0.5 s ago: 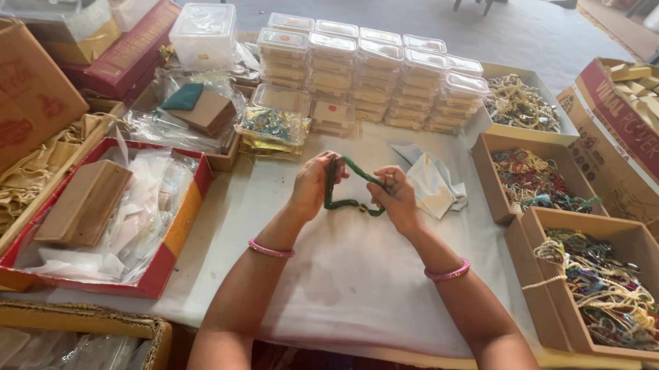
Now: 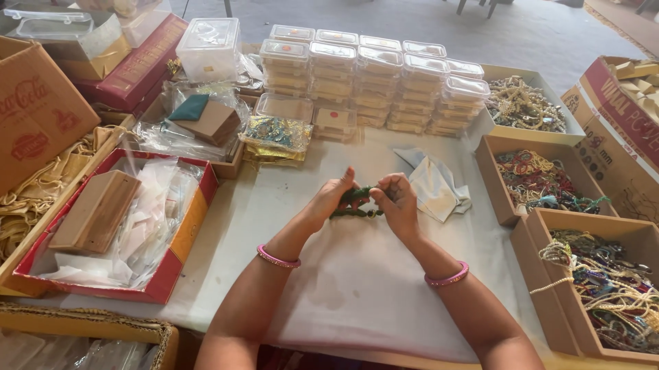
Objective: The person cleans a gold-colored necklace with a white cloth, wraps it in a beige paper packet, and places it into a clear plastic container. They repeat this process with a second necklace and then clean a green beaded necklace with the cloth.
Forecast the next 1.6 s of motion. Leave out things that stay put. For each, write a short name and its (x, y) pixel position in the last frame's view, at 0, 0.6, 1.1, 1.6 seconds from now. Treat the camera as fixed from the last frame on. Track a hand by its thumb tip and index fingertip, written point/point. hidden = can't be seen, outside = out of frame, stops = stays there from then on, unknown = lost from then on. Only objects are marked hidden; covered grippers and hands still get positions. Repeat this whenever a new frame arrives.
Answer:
left hand: (351, 168)/(363, 201) (368, 203)/(353, 193) (351, 173)/(356, 177) (349, 176)/(351, 181)
right hand: (373, 190)/(381, 184) (365, 200)/(366, 186) (355, 206)/(366, 199) (379, 192)/(388, 189)

